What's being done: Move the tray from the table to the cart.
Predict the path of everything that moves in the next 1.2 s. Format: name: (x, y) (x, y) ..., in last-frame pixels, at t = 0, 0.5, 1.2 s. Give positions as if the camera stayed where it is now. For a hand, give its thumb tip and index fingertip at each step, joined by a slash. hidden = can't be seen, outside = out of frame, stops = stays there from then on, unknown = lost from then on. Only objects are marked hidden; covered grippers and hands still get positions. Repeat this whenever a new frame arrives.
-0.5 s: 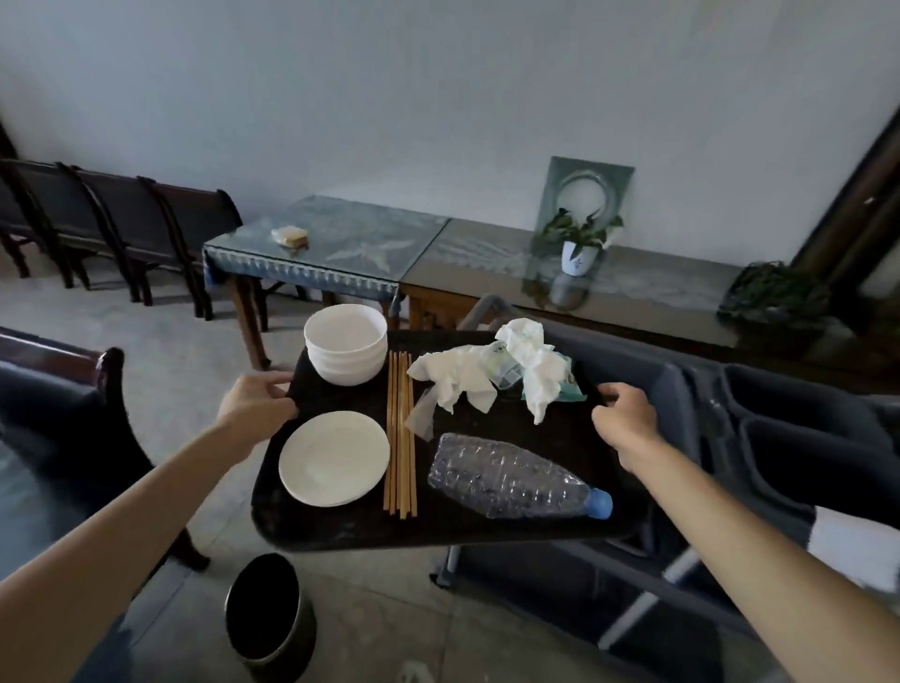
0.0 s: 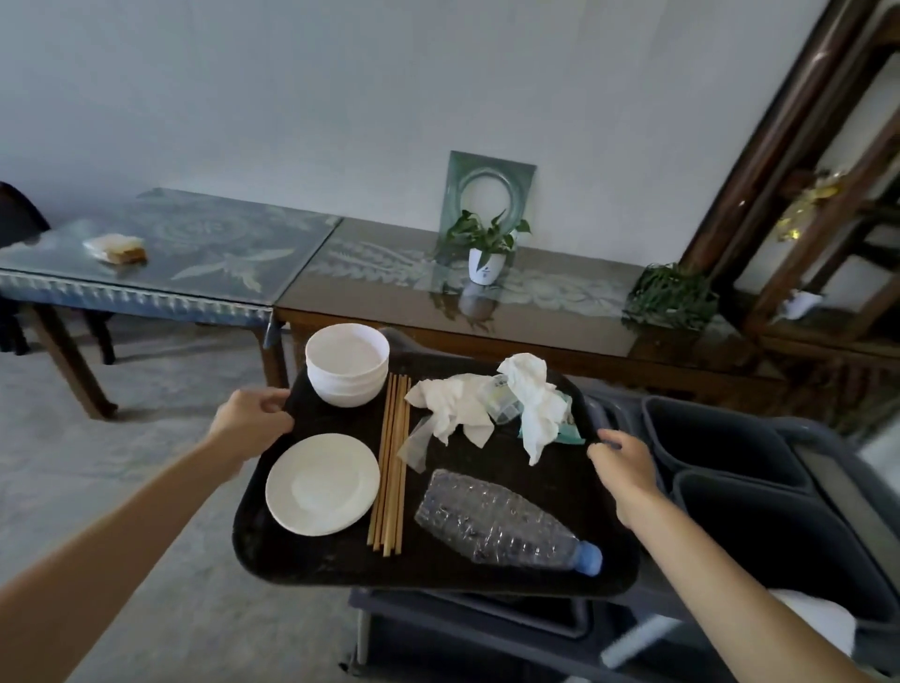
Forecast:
black tray loaded with dishes and trash: (439, 468) (491, 433) (482, 448)
left hand: (289, 427)/(304, 403) (377, 320)/(381, 372) (378, 341)/(387, 391)
right hand: (594, 453)/(598, 433) (655, 410)/(618, 427) (641, 430)/(607, 448)

